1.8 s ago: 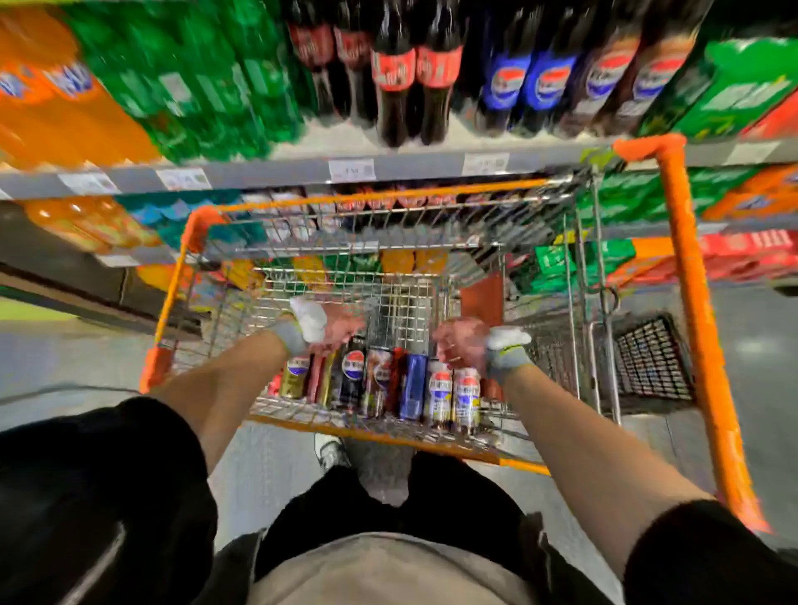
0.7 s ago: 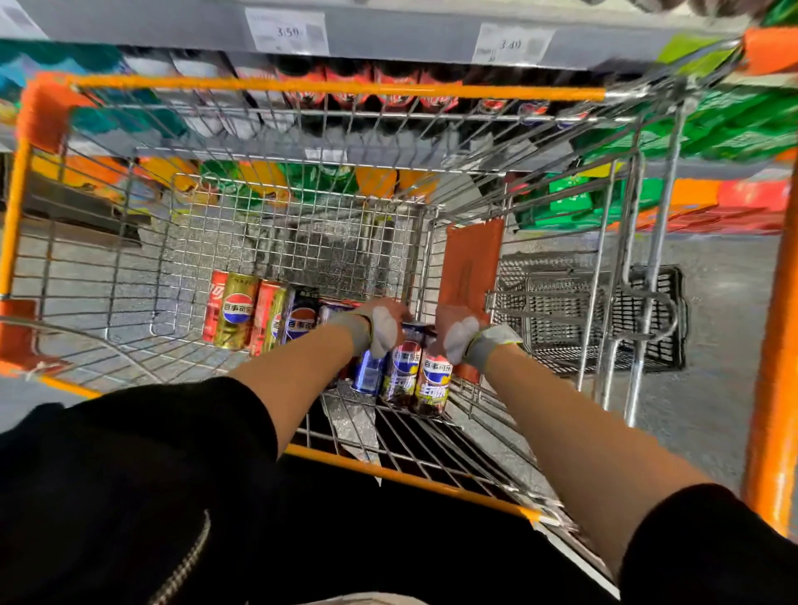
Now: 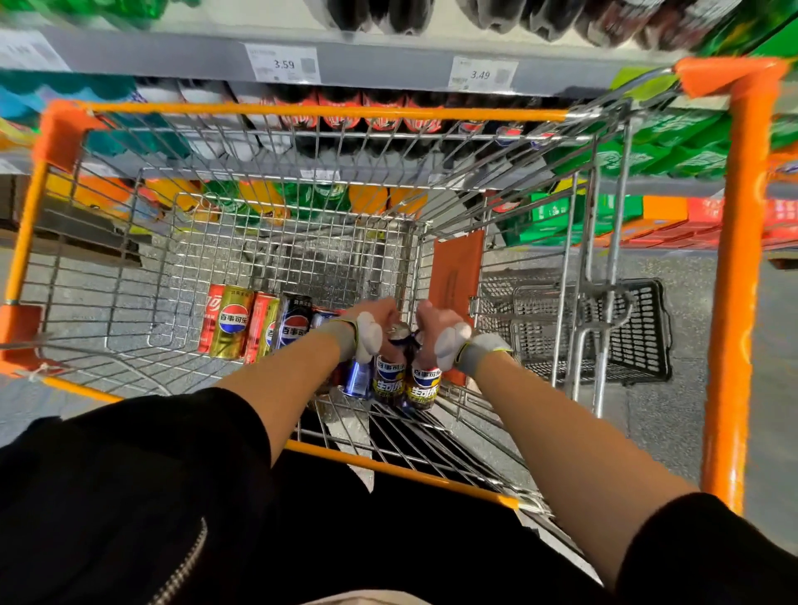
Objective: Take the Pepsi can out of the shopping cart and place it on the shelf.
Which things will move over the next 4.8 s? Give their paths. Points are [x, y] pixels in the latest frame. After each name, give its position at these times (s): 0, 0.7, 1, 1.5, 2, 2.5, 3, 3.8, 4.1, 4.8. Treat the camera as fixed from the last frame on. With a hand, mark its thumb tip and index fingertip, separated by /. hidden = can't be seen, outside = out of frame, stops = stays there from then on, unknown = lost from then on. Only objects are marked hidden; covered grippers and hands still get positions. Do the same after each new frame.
white and yellow Pepsi can: [389, 369] [294, 118] hidden hidden hidden hidden hidden hidden hidden hidden
white and yellow Pepsi can: [424, 375] [386, 194] hidden hidden hidden hidden hidden hidden hidden hidden
left hand: [395, 356]/[390, 323] [352, 79]/outside unknown
right hand: [423, 342]/[423, 320] [383, 126]/[455, 17] unknown

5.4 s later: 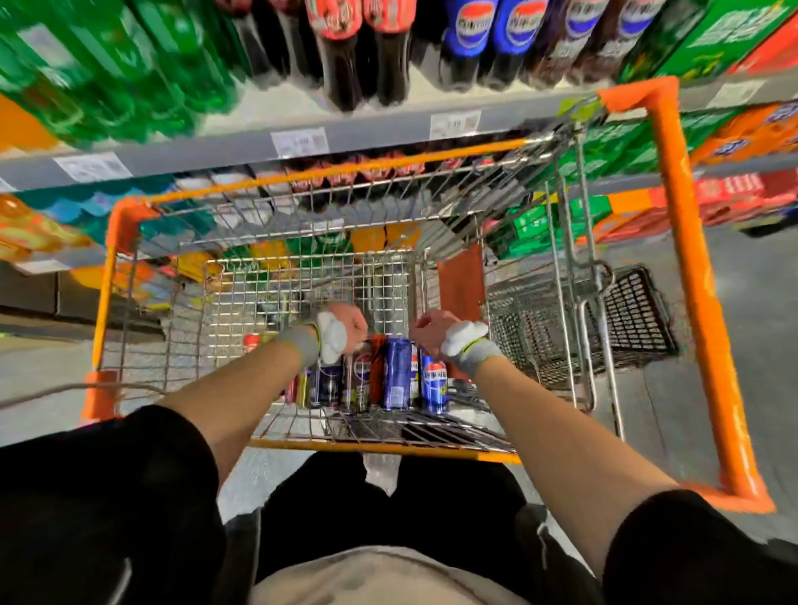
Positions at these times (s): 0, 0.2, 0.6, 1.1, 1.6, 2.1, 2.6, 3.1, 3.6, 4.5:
black Pepsi can: [327, 380] [327, 380] [326, 366] [310, 370] [285, 286] hidden hidden hidden hidden hidden
white and yellow Pepsi can: [358, 378] [358, 378] [353, 369] [352, 371] [346, 277] outside hidden hidden hidden hidden
left hand: [360, 330]/[362, 342] [349, 334]/[350, 321] [331, 340]/[325, 322] [331, 347]/[310, 337] [321, 253]/[293, 232] unknown
right hand: [414, 330]/[414, 331] [402, 349]/[403, 347] [349, 353]/[359, 342] [346, 358]/[356, 335] [331, 269]/[351, 238] outside unknown

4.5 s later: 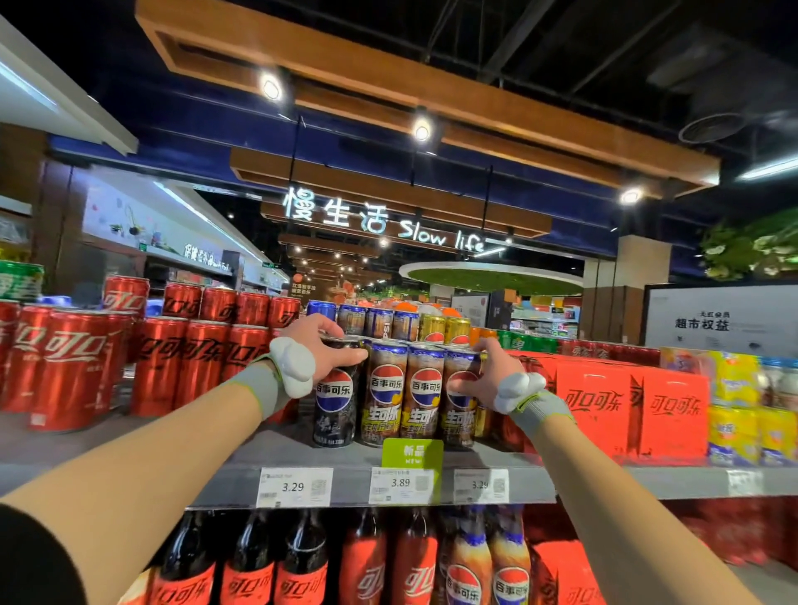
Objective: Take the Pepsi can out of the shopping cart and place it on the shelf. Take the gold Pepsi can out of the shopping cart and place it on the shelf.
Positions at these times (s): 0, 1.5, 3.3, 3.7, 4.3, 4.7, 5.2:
left hand: [364, 350]/[340, 335] [327, 455]/[320, 455] unknown
right hand: [449, 385]/[476, 351] [431, 434]/[436, 427] unknown

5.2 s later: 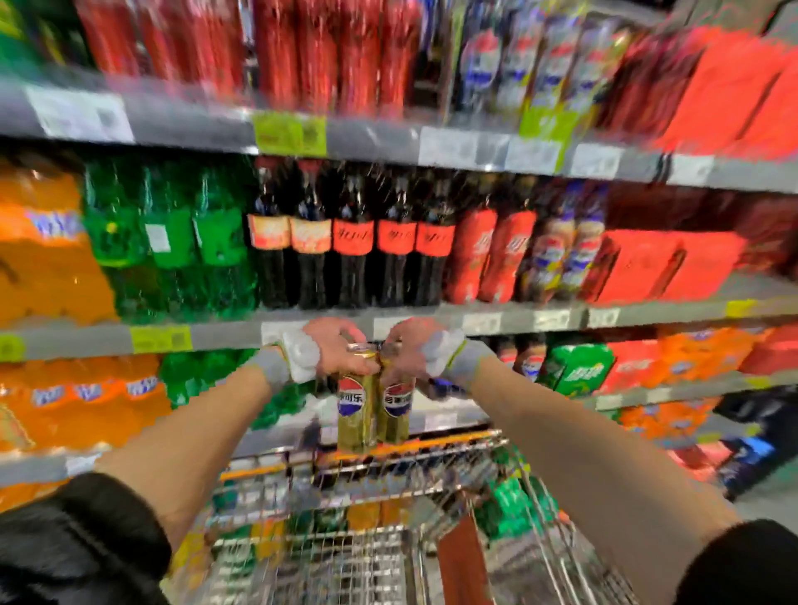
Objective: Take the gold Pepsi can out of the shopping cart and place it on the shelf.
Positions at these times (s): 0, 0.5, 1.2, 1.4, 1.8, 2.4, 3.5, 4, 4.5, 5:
gold Pepsi can: [357, 399] [461, 215] [543, 61] [559, 17] [512, 8] [508, 18] outside [676, 50] [663, 78] [647, 78]
gold Pepsi can: [395, 397] [519, 230] [705, 34] outside [690, 35] [670, 43] [693, 19] stops
left hand: [383, 370]/[364, 349] [494, 182]/[460, 162] outside outside outside outside outside [692, 28]/[662, 6] [671, 39]/[653, 23] [616, 110]/[600, 111]
right hand: [377, 379]/[387, 359] [480, 215]/[500, 194] [638, 36]/[657, 11] outside [643, 39]/[675, 9] [628, 64]/[643, 28] [647, 34]/[646, 16] [679, 59]/[678, 35] [652, 70]/[674, 21] [652, 64]/[660, 19]

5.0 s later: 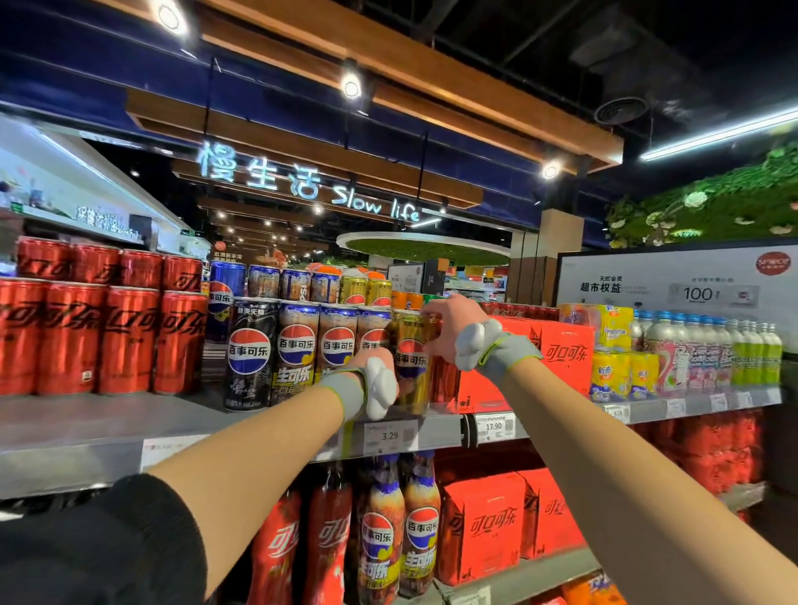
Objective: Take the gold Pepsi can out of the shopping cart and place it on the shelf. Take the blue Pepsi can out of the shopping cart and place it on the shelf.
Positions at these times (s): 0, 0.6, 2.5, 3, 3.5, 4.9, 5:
gold Pepsi can: [410, 362] [416, 362] hidden hidden hidden [355, 362] [355, 362]
left hand: [405, 377]/[392, 377] [392, 387]/[386, 388] outside outside outside [91, 538]/[39, 567] [121, 486]/[73, 509]
right hand: [419, 343]/[422, 305] [427, 336]/[432, 308] outside outside outside outside outside/[154, 561]

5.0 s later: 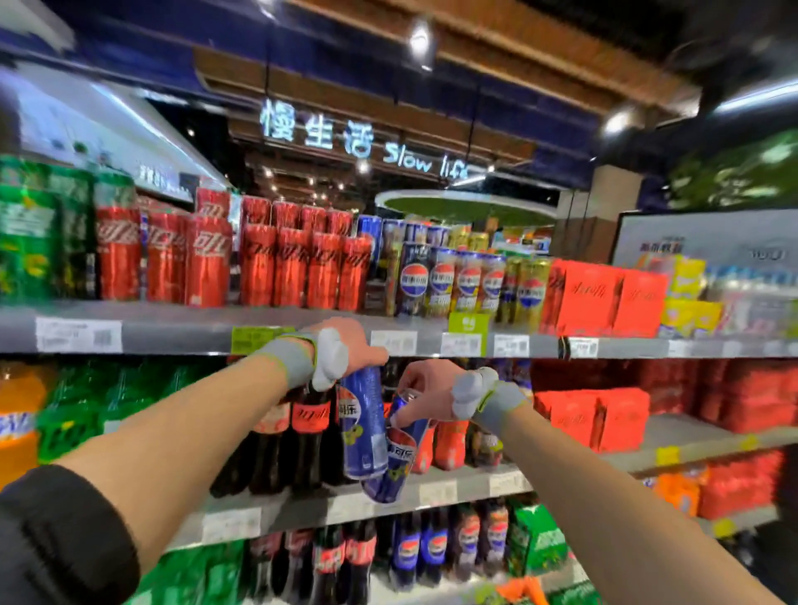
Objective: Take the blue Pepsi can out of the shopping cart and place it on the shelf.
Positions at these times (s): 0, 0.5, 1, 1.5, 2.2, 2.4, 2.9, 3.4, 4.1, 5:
blue Pepsi can: [362, 420] [431, 275] [425, 273] [424, 275] [413, 274] [404, 282] [406, 285] [407, 282] [420, 281] [417, 296]
blue Pepsi can: [395, 450] [479, 303] [479, 266] [461, 278] [449, 283] [446, 284] [447, 283] [446, 284] [450, 285] [449, 300]
left hand: [384, 349]/[359, 360] [441, 219]/[408, 230] [441, 229]/[417, 235] [453, 226]/[410, 239] [458, 229]/[407, 234] [439, 242]/[399, 256] [439, 224]/[406, 259] [417, 311]/[394, 307] [432, 311]/[394, 294] [386, 458]/[362, 475]
right hand: [386, 421]/[402, 393] [478, 285]/[479, 267] [477, 244]/[475, 219] [455, 255]/[453, 234] [440, 261]/[444, 244] [438, 262]/[444, 246] [436, 264]/[441, 241] [438, 264]/[443, 245] [448, 265]/[448, 245] [416, 421]/[414, 424]

